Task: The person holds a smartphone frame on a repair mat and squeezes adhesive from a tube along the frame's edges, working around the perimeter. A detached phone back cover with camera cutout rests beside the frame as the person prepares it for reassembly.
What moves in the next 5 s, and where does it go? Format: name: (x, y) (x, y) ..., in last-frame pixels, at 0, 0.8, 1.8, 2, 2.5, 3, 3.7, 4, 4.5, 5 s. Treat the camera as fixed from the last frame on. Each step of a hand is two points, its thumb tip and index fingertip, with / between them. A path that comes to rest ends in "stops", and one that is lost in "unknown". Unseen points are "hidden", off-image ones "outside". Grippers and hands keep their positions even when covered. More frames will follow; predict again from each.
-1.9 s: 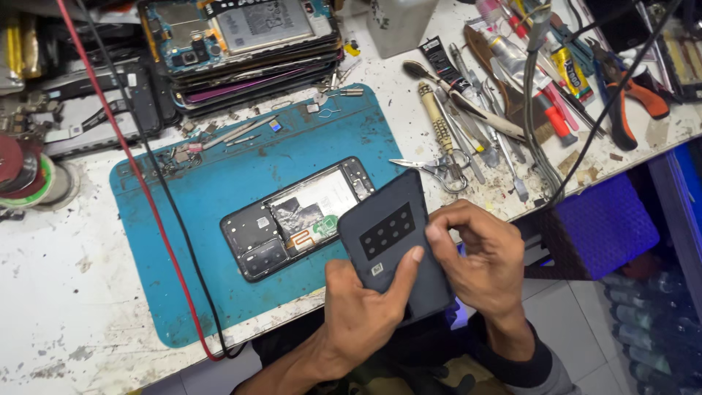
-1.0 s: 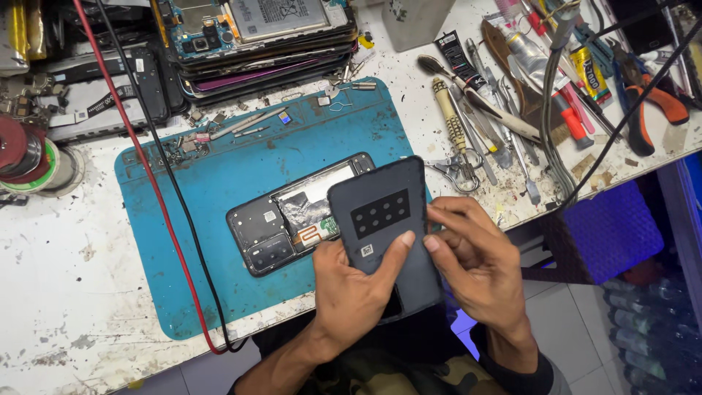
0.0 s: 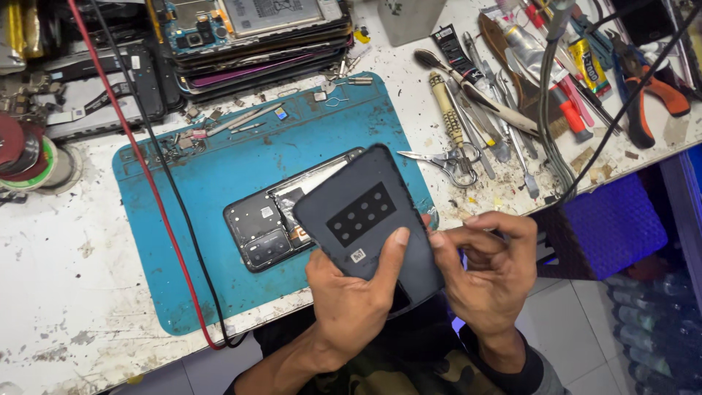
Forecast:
dark blue phone back cover: (371, 230) (356, 224) (364, 221) (346, 216) (325, 224) (328, 221) (345, 225) (345, 222) (358, 219) (406, 245)
left hand: (403, 233)/(411, 219) (390, 233)/(399, 220) (391, 227)/(396, 216) (381, 231)/(387, 217) (358, 233)/(368, 213) (362, 226)/(373, 209) (391, 241)/(397, 210) (385, 238)/(395, 215) (395, 236)/(411, 221) (406, 276)/(422, 258)
right hand: (440, 239)/(479, 219) (435, 251)/(437, 240) (423, 222)/(426, 234) (429, 214)/(415, 222) (471, 192)/(453, 220) (416, 253)/(421, 232) (442, 244)/(444, 235) (434, 261)/(432, 247) (437, 261)/(435, 255) (440, 213)/(441, 198)

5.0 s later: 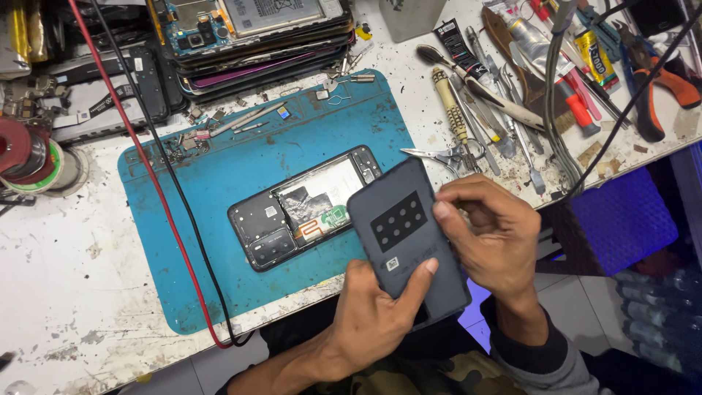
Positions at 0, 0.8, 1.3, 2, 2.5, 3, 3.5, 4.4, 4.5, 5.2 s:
dark blue phone back cover: (409, 244) (493, 321) (466, 320) (348, 179) (330, 205) (329, 205) stops
left hand: (409, 275)/(426, 257) (398, 313)/(408, 280) (342, 311)/(361, 256) (173, 297)/(155, 291) (229, 285)/(204, 243) (236, 279)/(208, 245) (248, 276)/(221, 224) (260, 280)/(233, 214) (262, 278)/(237, 214) (236, 268)/(220, 210)
right hand: (443, 211)/(444, 196) (540, 344)/(516, 292) (562, 320)/(540, 288) (334, 237)/(303, 197) (328, 241)/(290, 208) (321, 242)/(293, 210) (316, 245)/(289, 185) (375, 228)/(346, 157) (374, 229)/(343, 159) (377, 217)/(356, 166)

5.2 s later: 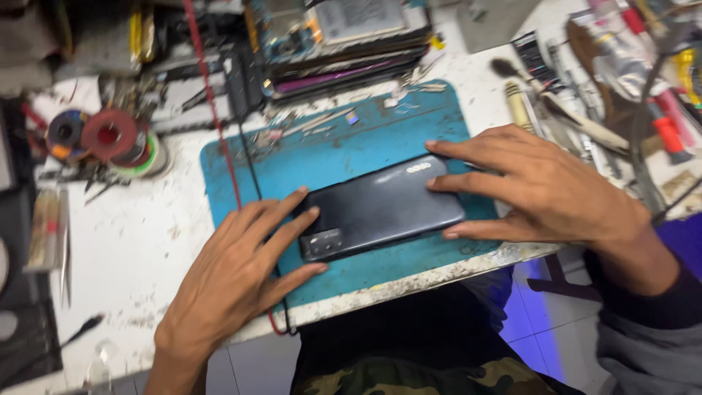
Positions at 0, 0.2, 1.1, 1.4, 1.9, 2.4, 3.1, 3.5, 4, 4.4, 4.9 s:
dark blue phone back cover: (381, 207) (329, 235) (177, 265) stops
black adhesive tube: (537, 61) (537, 61) (548, 67) (532, 138) (501, 283) (469, 280) (381, 245) (365, 199) (341, 233) (335, 239) (333, 238)
small white tube cap with pin: hidden hidden hidden hidden hidden (369, 315) (267, 313) (296, 319) (279, 306) (276, 300) (275, 300)
left hand: (315, 268)/(306, 213) (254, 248)/(266, 219) (77, 240)/(50, 226) (240, 299)/(221, 295) (405, 318)/(398, 286) (362, 336)/(336, 314) (270, 331)/(258, 332) (305, 331)/(278, 316) (275, 315)/(269, 305) (271, 309)/(271, 298) (271, 309)/(269, 296)
right hand: (454, 235)/(439, 183) (464, 211)/(465, 182) (567, 94)/(578, 67) (560, 83)/(571, 65) (479, 290)/(466, 282) (431, 291)/(405, 256) (299, 265)/(314, 264) (279, 236)/(289, 227) (249, 261)/(260, 240) (242, 258)/(258, 238) (239, 256)/(258, 236)

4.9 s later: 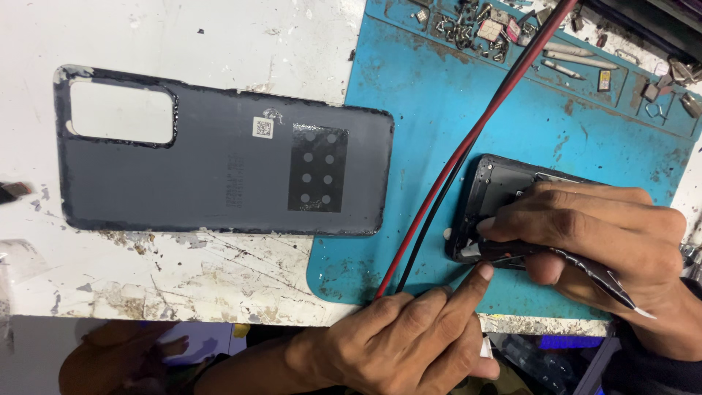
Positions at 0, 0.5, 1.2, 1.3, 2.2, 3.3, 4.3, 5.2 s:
black adhesive tube: (557, 263) (554, 256) (550, 245) (551, 241) (550, 212) (586, 187) (629, 200) (623, 180)
small white tube cap with pin: (486, 348) (483, 348) (483, 345) (482, 345) hidden hidden (537, 285) (515, 259)
left hand: (494, 371)/(442, 317) (494, 373)/(444, 315) (488, 364)/(449, 312) (494, 365)/(451, 313) (462, 304)/(445, 293) (475, 293)/(462, 288) (531, 301)/(489, 250) (506, 293)/(467, 233)
right hand: (523, 273)/(504, 224) (514, 259)/(503, 212) (517, 241)/(510, 201) (518, 240)/(510, 200) (512, 206)/(501, 174) (539, 171)/(530, 147) (577, 184)/(580, 154) (570, 167)/(564, 134)

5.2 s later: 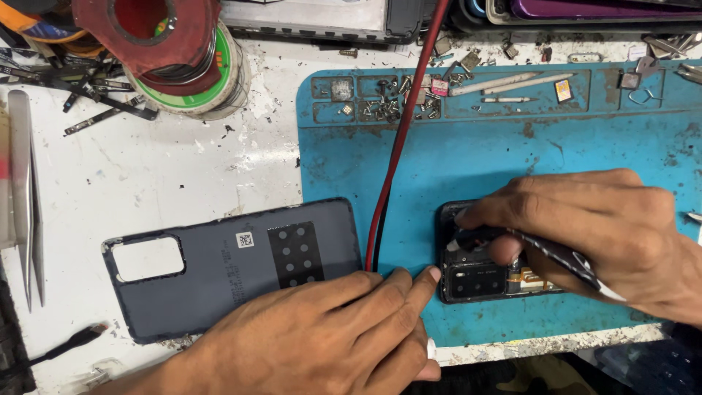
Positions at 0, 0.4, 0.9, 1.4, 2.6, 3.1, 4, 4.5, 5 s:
open smartphone frame: (526, 261) (526, 261) (526, 261) (526, 261) (526, 261) (526, 261) (526, 261) (526, 261) (559, 251)
black adhesive tube: (535, 247) (535, 241) (533, 234) (542, 238) (544, 219) (540, 213) (557, 196) outside outside
small white tube cap with pin: (431, 348) (431, 347) (434, 365) (439, 383) (434, 384) (434, 370) (441, 365) (469, 348) (542, 338)
left hand: (420, 384)/(389, 329) (423, 378)/(381, 328) (409, 370)/(383, 336) outside/(390, 353) outside/(384, 356) (433, 394)/(385, 345) (431, 385)/(394, 333) (474, 369)/(462, 339) (563, 353)/(527, 344)
right hand: (490, 236)/(473, 210) (492, 234)/(474, 204) (497, 219)/(483, 213) (507, 220)/(492, 216) (509, 192)/(491, 193) (505, 184)/(488, 182) (524, 170)/(504, 171) outside outside

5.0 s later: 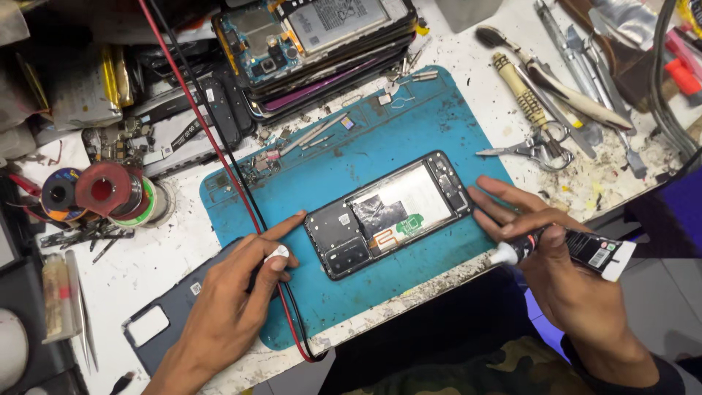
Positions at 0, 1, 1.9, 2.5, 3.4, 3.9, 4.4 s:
black adhesive tube: (570, 248) (382, 297) (391, 295) (391, 290) (401, 285) (408, 286) (410, 281)
small white tube cap with pin: (278, 255) (303, 326) (307, 325) (308, 323) (310, 323) stops
left hand: (281, 256)/(284, 263) (299, 340)/(288, 315) (307, 332)/(293, 313) (309, 330)/(294, 309) (309, 332)/(295, 310) (313, 336)/(298, 314) (315, 337)/(301, 314)
right hand: (554, 233)/(505, 236) (370, 293)/(368, 271) (376, 290)/(374, 268) (379, 282)/(377, 263) (385, 277)/(384, 260) (394, 275)/(392, 256) (396, 272)/(395, 254)

